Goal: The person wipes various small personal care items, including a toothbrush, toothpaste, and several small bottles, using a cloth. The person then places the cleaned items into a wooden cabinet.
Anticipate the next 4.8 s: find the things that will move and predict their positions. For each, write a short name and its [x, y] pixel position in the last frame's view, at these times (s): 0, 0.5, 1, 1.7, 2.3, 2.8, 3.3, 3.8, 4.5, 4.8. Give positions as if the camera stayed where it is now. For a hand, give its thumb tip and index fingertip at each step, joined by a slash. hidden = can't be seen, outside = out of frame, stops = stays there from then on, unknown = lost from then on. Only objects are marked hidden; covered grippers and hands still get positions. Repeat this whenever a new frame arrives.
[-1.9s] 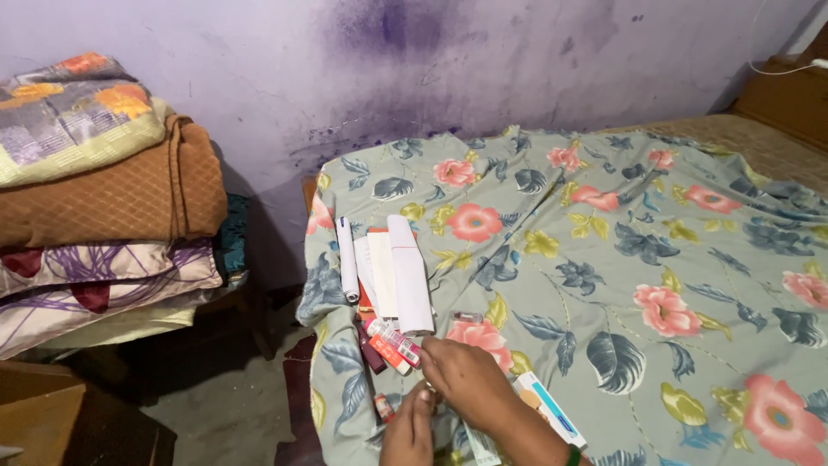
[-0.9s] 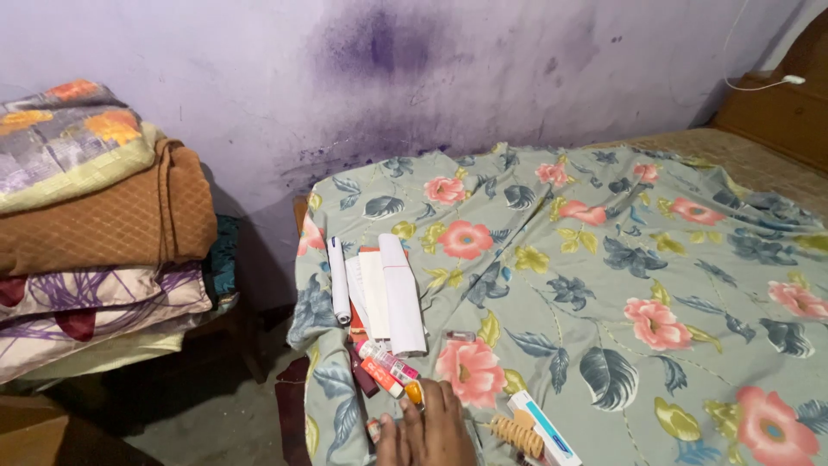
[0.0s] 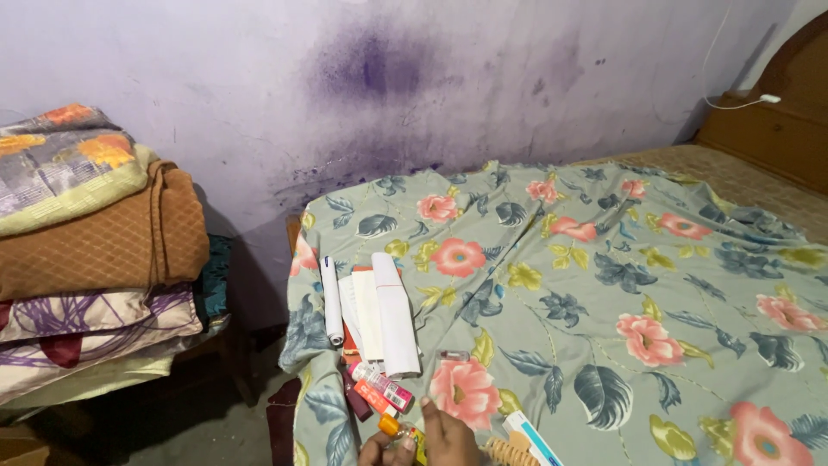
pale green wiping cloth: hidden hidden [437, 400] [465, 412] [413, 396] [425, 417] [439, 441] outside [456, 445] [419, 414]
yellow oil bottle with orange cap: [410, 440] [419, 440] [417, 437] outside outside outside hidden hidden hidden hidden
pink and white talcum bottle: [383, 386] [383, 386] [383, 386] [383, 386] [396, 384] [387, 427] [405, 442] [421, 456] [417, 451] [416, 461]
left hand: [406, 435]/[395, 426] [421, 437]/[403, 430] [410, 434]/[394, 430] [368, 434]/[367, 409] [373, 428]/[371, 405] [389, 430]/[383, 407] [411, 439]/[403, 429] [391, 428]/[402, 419] [414, 439]/[411, 424] [436, 457]/[422, 422]
right hand: [428, 409]/[426, 411] [441, 412]/[443, 418] [433, 404]/[437, 408] [441, 391]/[438, 386] [410, 407]/[403, 377] [395, 444]/[400, 407] [414, 443]/[397, 422] [414, 444]/[404, 442] [465, 372]/[444, 398] [413, 398]/[410, 401]

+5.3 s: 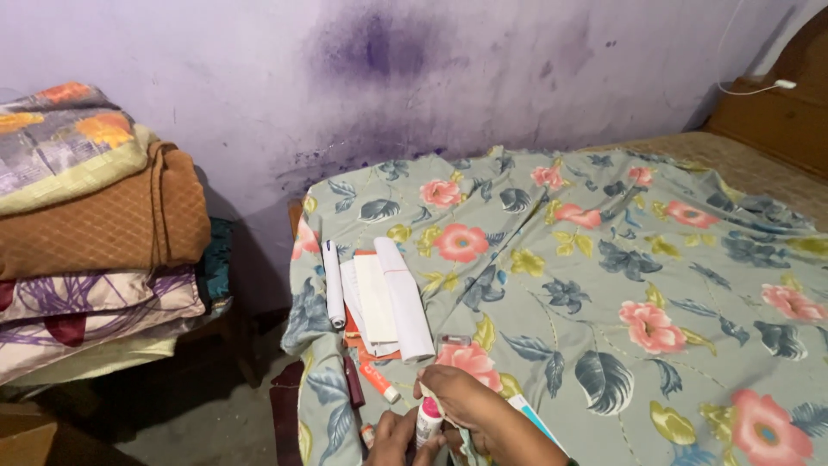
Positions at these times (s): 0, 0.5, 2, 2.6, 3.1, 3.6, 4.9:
pale green wiping cloth: [436, 405] [437, 391] [426, 385] [447, 378] [426, 397] [432, 424] [458, 378]
pink and white talcum bottle: [428, 425] [421, 405] [499, 444] stops
small clear vial: [455, 339] [455, 339] hidden [429, 413] [415, 414] [414, 416] hidden
left hand: [437, 444]/[423, 404] [423, 425]/[412, 404] [410, 422]/[405, 395] [434, 426]/[424, 403] [416, 422]/[412, 405] [415, 418]/[406, 409] [380, 415]/[375, 388]
right hand: [426, 374]/[420, 397] [418, 382]/[425, 364] [411, 380]/[408, 388] [439, 371]/[431, 374] [428, 389]/[421, 379] [431, 400]/[423, 400] [467, 356]/[467, 348]

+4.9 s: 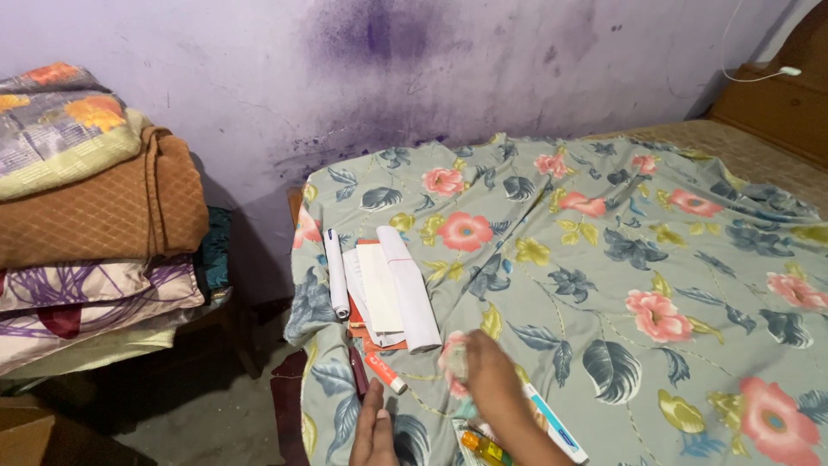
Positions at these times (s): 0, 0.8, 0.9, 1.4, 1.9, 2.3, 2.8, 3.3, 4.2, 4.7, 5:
pale green wiping cloth: [461, 375] [414, 404] [421, 416] [430, 454] [443, 421] [442, 436] [479, 404] [404, 419] [435, 413] [413, 388] [428, 439]
orange tube with white cap: [386, 373] [399, 393] [401, 396] [410, 412] [428, 420] [421, 420] [444, 412] [498, 393] stops
small bottle with red cap: hidden hidden hidden hidden hidden hidden hidden [387, 434] [421, 418] [403, 393] [428, 367]
left hand: [380, 414]/[375, 387] [394, 407]/[379, 384] [405, 409]/[386, 384] [409, 415]/[396, 401] [421, 421]/[411, 403] [418, 420]/[413, 405] [418, 425]/[406, 401] [361, 430]/[355, 390] [425, 425]/[418, 412] [402, 414]/[394, 408] [402, 417]/[392, 415]
right hand: [470, 354]/[469, 345] [398, 379]/[396, 379] [404, 379]/[400, 387] [416, 379]/[423, 400] [462, 370]/[453, 371] [441, 365]/[425, 398] [453, 385]/[451, 380] [398, 432]/[392, 412] [424, 370]/[418, 390] [396, 386]/[389, 388] [417, 368]/[415, 371]

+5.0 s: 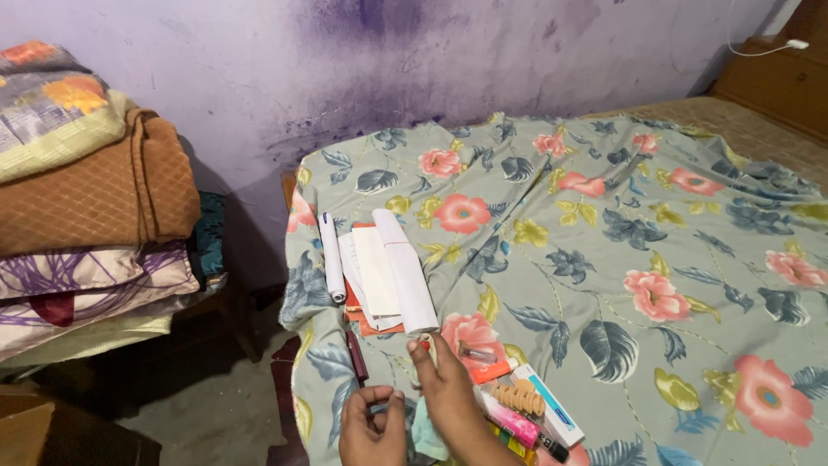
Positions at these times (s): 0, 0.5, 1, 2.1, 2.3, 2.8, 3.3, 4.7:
pale green wiping cloth: [426, 417] [489, 371] [368, 360] [428, 391] [396, 368] [393, 348] [410, 355] [428, 372]
maroon cosmetic tube: [356, 356] [356, 356] [357, 350] [398, 394] [397, 403] [395, 396] [396, 384] [413, 400]
small bottle with red cap: [426, 347] [482, 377] [477, 383] stops
left hand: [400, 396]/[390, 394] [408, 402]/[411, 387] [367, 391]/[358, 372] [397, 397]/[395, 377] [407, 397]/[399, 376] [410, 401]/[396, 377] [408, 405]/[391, 371] [404, 390]/[398, 371]
right hand: [414, 348]/[412, 351] [494, 352]/[493, 365] [361, 371]/[351, 336] [423, 382]/[408, 345] [402, 370]/[399, 349] [399, 338]/[390, 341] [405, 369]/[400, 359] [428, 364]/[434, 359]

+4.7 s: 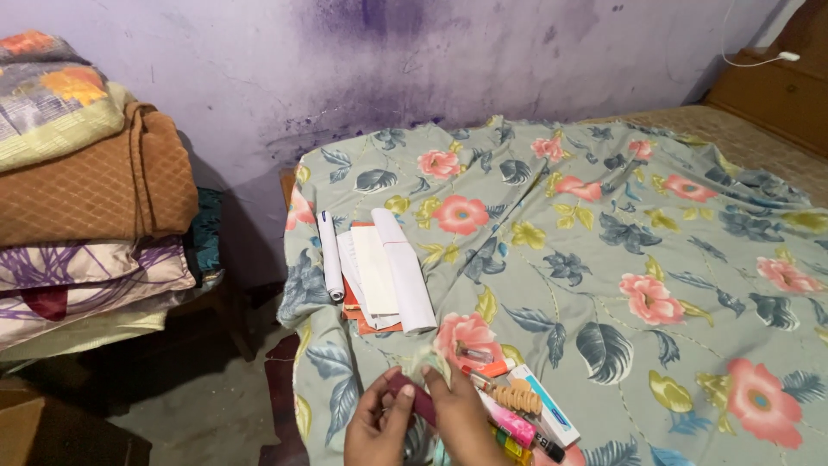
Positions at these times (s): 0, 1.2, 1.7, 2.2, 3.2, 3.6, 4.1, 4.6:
pale green wiping cloth: [428, 370] [485, 331] [502, 332] hidden hidden hidden hidden [354, 370]
pink and white talcum bottle: [508, 421] [508, 421] [508, 421] [508, 421] [479, 417] [430, 379] [414, 368] [321, 337]
maroon cosmetic tube: [414, 397] [485, 348] [504, 346] stops
left hand: [404, 388]/[398, 369] [346, 406]/[337, 380] [344, 377]/[339, 355] [385, 370]/[380, 350] [386, 371]/[388, 355] [408, 361]/[396, 354] [386, 351]/[378, 348] [344, 345]/[324, 331]
right hand: [429, 362]/[434, 357] [501, 349]/[484, 323] [495, 331]/[498, 327] [533, 386]/[535, 382] [468, 434]/[470, 402] [418, 405]/[426, 370] [409, 397]/[414, 370] [345, 376]/[345, 341]

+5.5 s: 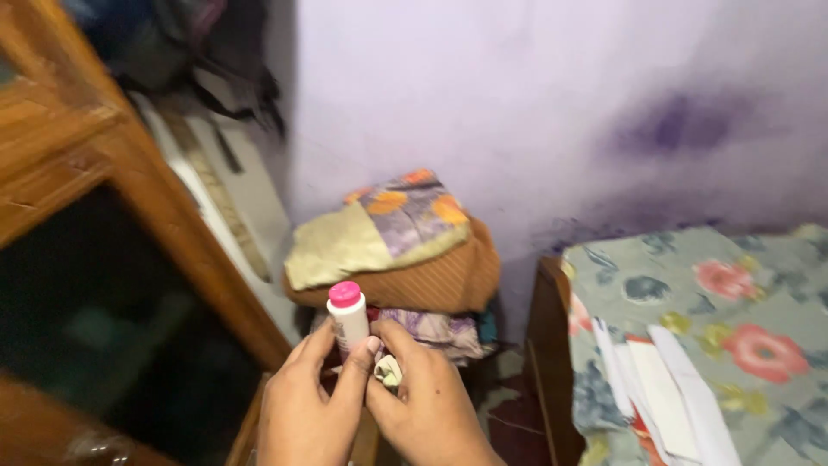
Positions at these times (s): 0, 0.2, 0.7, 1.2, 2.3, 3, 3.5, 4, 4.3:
pale green wiping cloth: [388, 371] [254, 363] outside outside outside outside outside outside outside
pink and white talcum bottle: [352, 329] [208, 310] outside outside outside outside outside outside outside
left hand: [371, 343]/[348, 311] [237, 327]/[221, 287] outside outside outside outside outside outside outside
right hand: [364, 371]/[365, 330] [218, 367]/[232, 327] outside outside outside outside outside outside outside

